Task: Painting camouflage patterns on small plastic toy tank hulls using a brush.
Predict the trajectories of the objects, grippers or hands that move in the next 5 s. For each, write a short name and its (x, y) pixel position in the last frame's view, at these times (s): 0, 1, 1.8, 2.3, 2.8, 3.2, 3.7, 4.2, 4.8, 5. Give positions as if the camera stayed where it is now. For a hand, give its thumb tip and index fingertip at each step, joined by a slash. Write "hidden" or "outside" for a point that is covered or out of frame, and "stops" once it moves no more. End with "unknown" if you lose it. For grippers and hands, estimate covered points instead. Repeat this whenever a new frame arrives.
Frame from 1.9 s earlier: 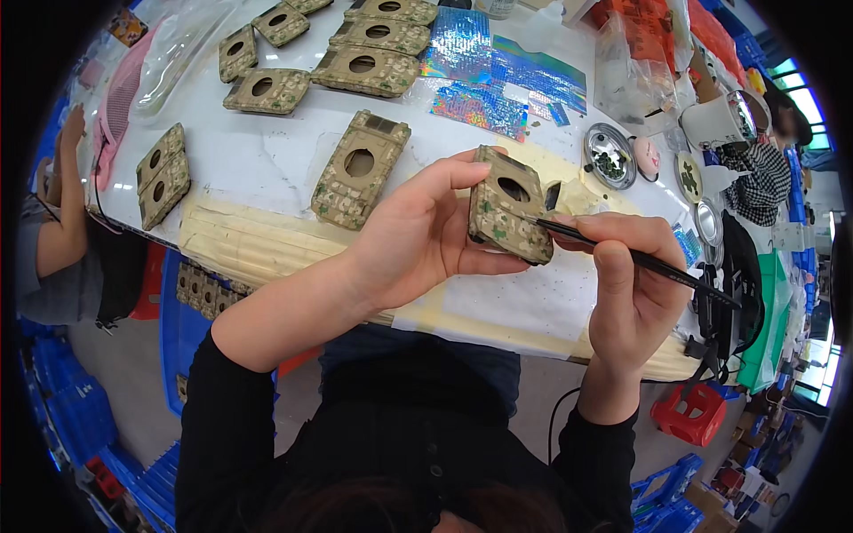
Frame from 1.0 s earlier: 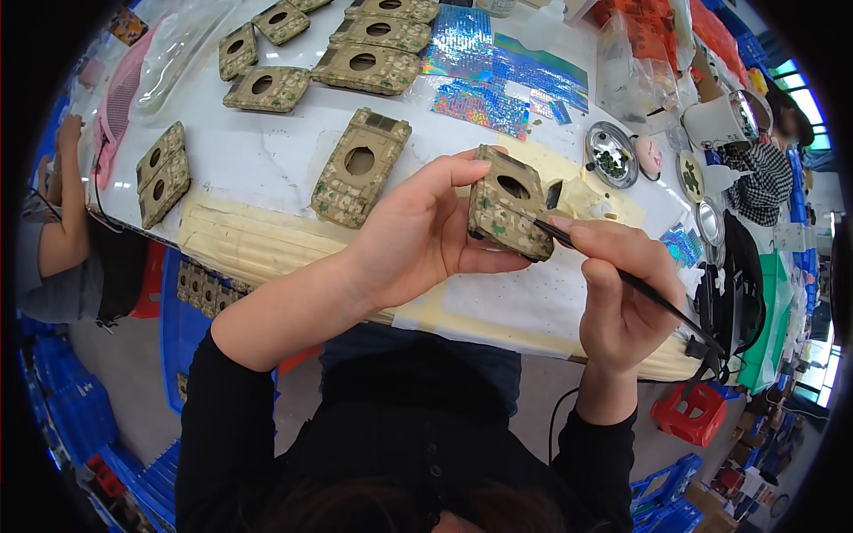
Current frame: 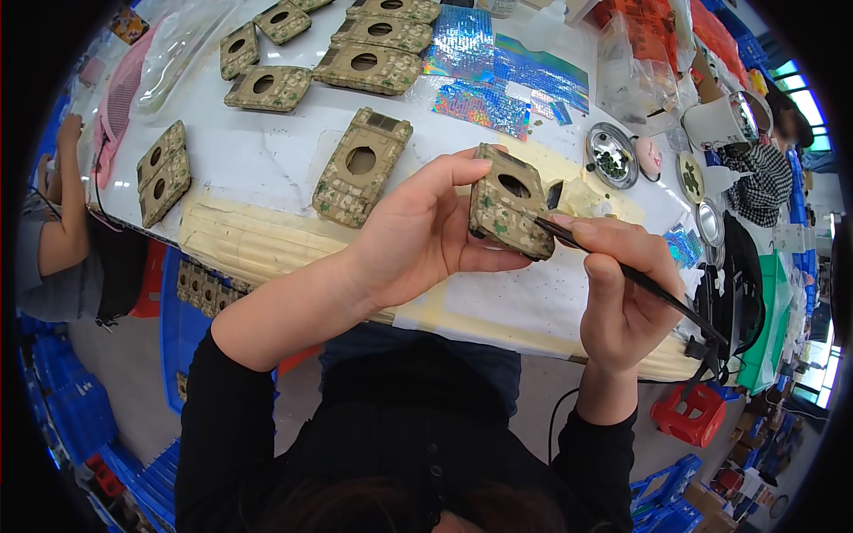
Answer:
camouflage toy tank hull: (509, 202) (506, 201) (508, 204) (508, 207) (507, 205) (500, 195) (490, 184) stops
black tweezers: (630, 273) (675, 278) (666, 294) (642, 257) (647, 255) (659, 257) (644, 297) (597, 300) (584, 293) (585, 293)
thin needle applicator with tan handle: (610, 215) (610, 215) (618, 256) (588, 229) (592, 226) (627, 212) (608, 215) stops
right hand: (569, 255)/(583, 230) (661, 238)/(657, 221) (615, 258)/(635, 244) (614, 235)/(605, 221) (626, 230)/(614, 220) (638, 213)/(648, 218) (624, 293)/(652, 247) (566, 284)/(562, 278) (548, 273)/(547, 270) (547, 274)/(547, 269)

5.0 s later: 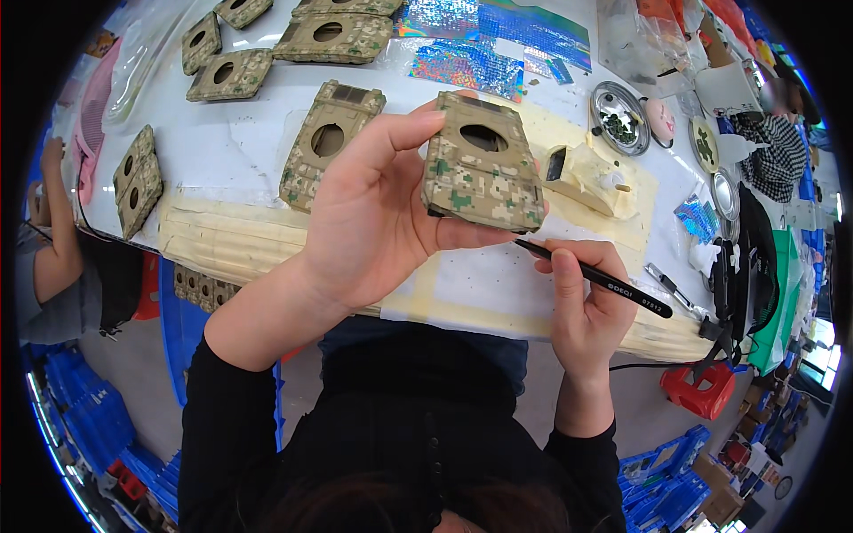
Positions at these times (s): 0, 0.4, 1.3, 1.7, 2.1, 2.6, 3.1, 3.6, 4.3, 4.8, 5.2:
camouflage toy tank hull: (482, 161) (483, 161) (475, 155) (473, 153) (475, 154) (465, 153) (460, 150) hidden hidden (454, 149) (486, 171)
black tweezers: (594, 276) (600, 277) (620, 306) (591, 307) (592, 301) (639, 299) (637, 295) (630, 311) (628, 310) (632, 309) (687, 273)
right hand: (551, 254)/(552, 248) (571, 260)/(563, 251) (597, 304)/(604, 290) (550, 300)/(560, 292) (559, 292)/(568, 285) (619, 289)/(621, 286) (614, 291)/(613, 291) (604, 311)/(604, 310) (601, 309)/(603, 310) (608, 308)/(608, 308) (699, 258)/(670, 261)

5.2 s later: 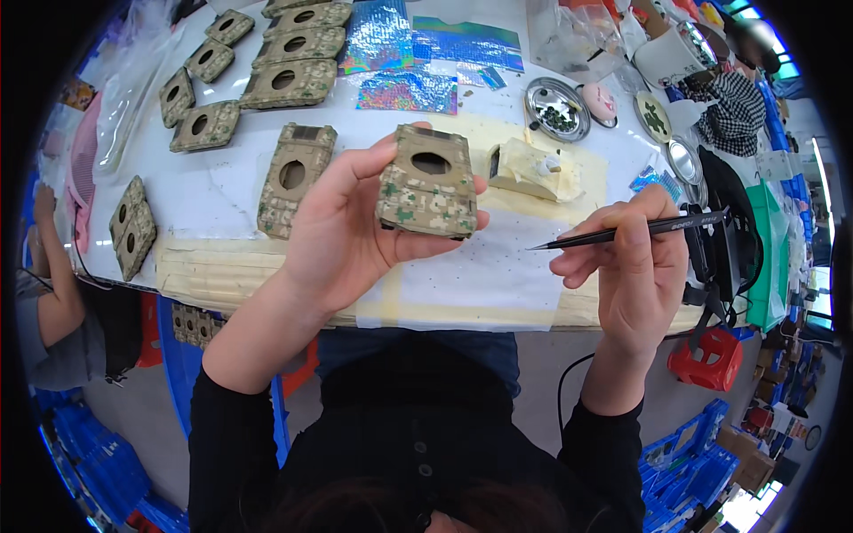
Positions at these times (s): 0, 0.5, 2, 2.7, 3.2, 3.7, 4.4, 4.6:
black tweezers: (629, 232) (592, 177) (587, 182) (586, 183) (585, 186) (584, 192) (585, 191) (650, 190)
right hand: (635, 214)/(611, 226) (586, 153)/(555, 172) (571, 164)/(551, 170) (556, 173)/(555, 167) (554, 171)/(554, 169) (569, 178)/(550, 173) (584, 173)/(559, 166) (657, 195)/(636, 167)

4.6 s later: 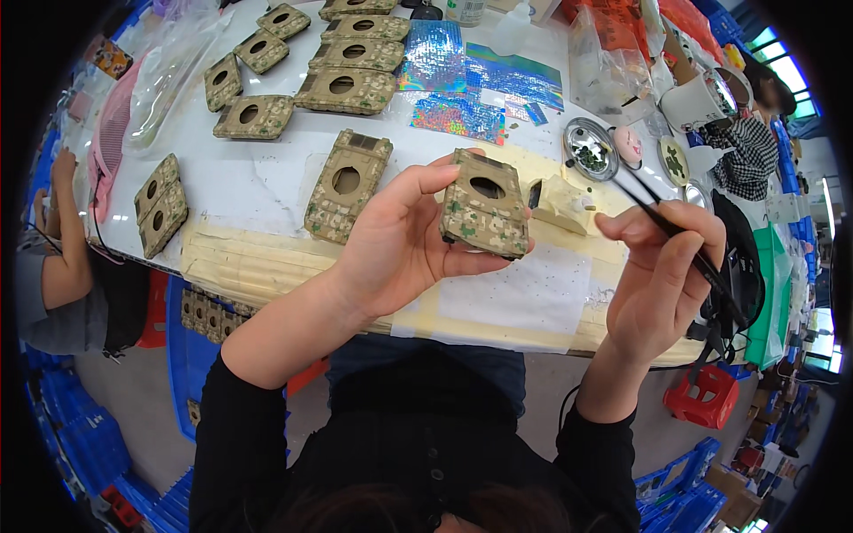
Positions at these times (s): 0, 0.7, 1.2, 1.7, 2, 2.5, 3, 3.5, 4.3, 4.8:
camouflage toy tank hull: (484, 204) (476, 201) (482, 210) (482, 211) (482, 212) (463, 191) (450, 178) stops
black tweezers: (673, 233) (626, 244) (627, 246) (619, 241) (618, 240) (647, 246) (637, 273) (589, 270) (578, 266) (578, 266)
thin needle applicator with tan handle: (588, 208) (590, 205) (574, 217) (562, 216) (561, 215) (616, 201) (591, 209) stops
left hand: (442, 163)/(505, 170) (440, 165)/(504, 174) (447, 169)/(511, 184) (446, 168)/(512, 191) (446, 167)/(513, 190) (420, 157)/(490, 157) (405, 145)/(479, 146) stops
right hand: (679, 238)/(663, 213) (599, 213)/(613, 203) (602, 216)/(585, 206) (582, 211)/(573, 203) (580, 210)/(573, 200) (626, 201)/(634, 202) (628, 250)/(653, 203) (555, 264)/(558, 254) (545, 254)/(548, 257) (545, 255)/(547, 259)

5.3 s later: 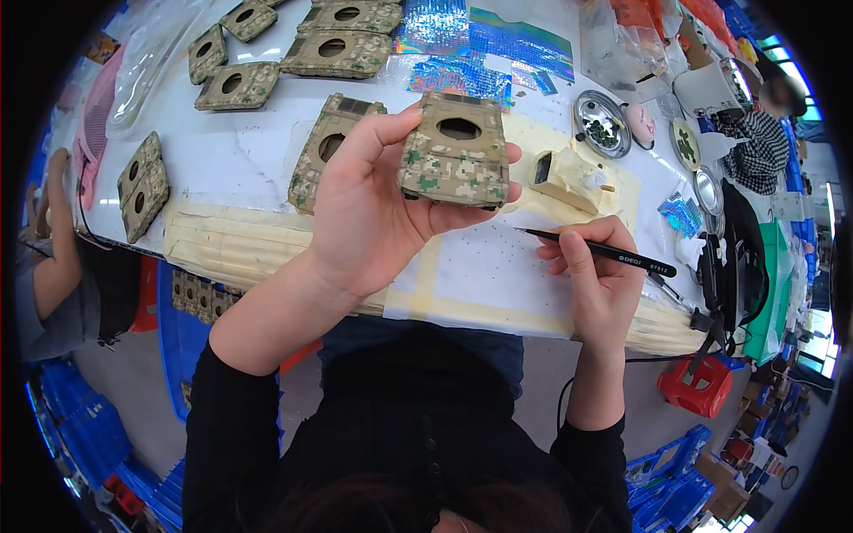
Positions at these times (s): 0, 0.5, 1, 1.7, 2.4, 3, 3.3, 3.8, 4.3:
camouflage toy tank hull: (456, 149) (456, 152) (470, 176) stops
black tweezers: (597, 249) (625, 247) (636, 221) (627, 216) stops
left hand: (401, 111)/(486, 116) (409, 115)/(492, 122) (431, 125)/(507, 140) (432, 127)/(510, 147) unknown
right hand: (566, 236)/(567, 237) (606, 229)/(601, 231) (597, 213)/(599, 202) (586, 207)/(585, 198) (588, 208)/(584, 195) (587, 209)/(582, 197) (592, 208)/(585, 196) (583, 212)/(584, 198) (585, 212)/(583, 199)

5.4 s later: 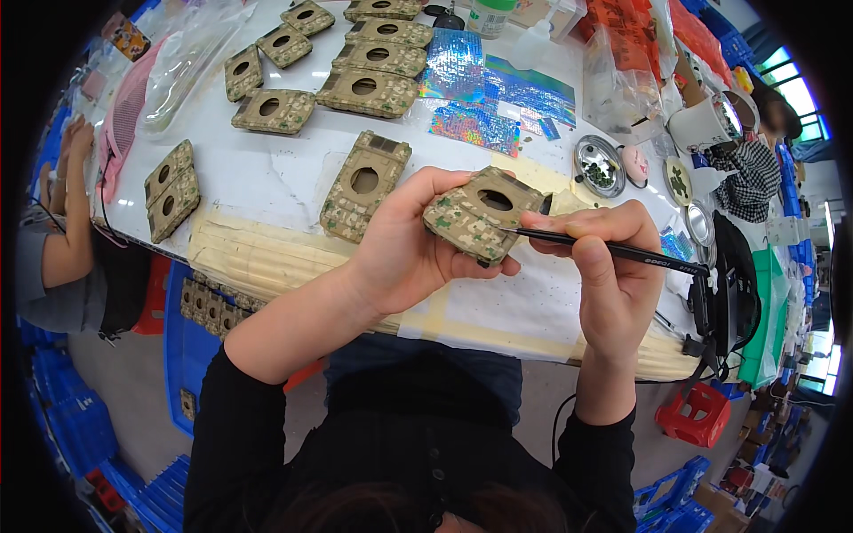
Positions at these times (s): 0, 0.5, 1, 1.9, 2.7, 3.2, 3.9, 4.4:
black tweezers: (606, 248) (607, 248) (606, 248) (606, 248) (606, 247) (605, 247) (649, 235) (679, 291)
right hand: (576, 240)/(577, 232) (579, 241)/(576, 231) (578, 241)/(575, 231) (578, 241)/(575, 231) (578, 241)/(575, 230) (576, 242)/(575, 231) (661, 241)/(645, 215) (663, 256)/(659, 245)

